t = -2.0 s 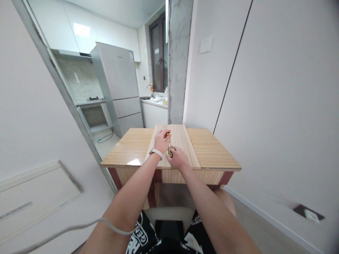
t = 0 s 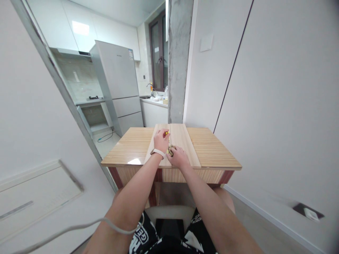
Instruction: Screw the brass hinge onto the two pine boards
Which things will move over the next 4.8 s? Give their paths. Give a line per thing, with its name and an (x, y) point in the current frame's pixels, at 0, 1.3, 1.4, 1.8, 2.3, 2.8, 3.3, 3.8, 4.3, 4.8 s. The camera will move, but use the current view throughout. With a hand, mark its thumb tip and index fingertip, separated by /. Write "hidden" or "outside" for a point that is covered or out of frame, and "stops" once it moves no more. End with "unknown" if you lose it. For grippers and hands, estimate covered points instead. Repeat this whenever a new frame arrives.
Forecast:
right hand: (168, 155)/(170, 151) (168, 154)/(170, 151) (168, 154)/(170, 151) (168, 154)/(170, 151) (168, 155)/(169, 151) (168, 155)/(170, 151) (168, 155)/(170, 151) (168, 155)/(170, 152) (168, 154)/(170, 151) (172, 144)/(172, 142)

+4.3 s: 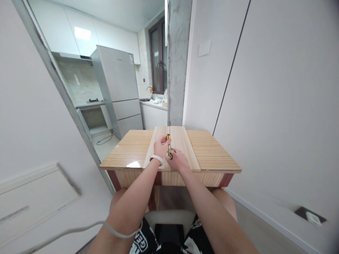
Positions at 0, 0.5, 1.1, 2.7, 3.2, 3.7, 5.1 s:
yellow and black screwdriver: (168, 143) (169, 143) (168, 144) hidden (167, 145) (167, 145) (190, 145)
left hand: (171, 139)/(169, 138) (170, 141)/(169, 138) (171, 145)/(166, 139) (171, 160)/(168, 152) (172, 160)/(168, 152) (172, 160)/(168, 152) (167, 149)/(166, 146)
right hand: (168, 157)/(170, 154) (171, 146)/(172, 145) (167, 140)/(167, 139) unknown

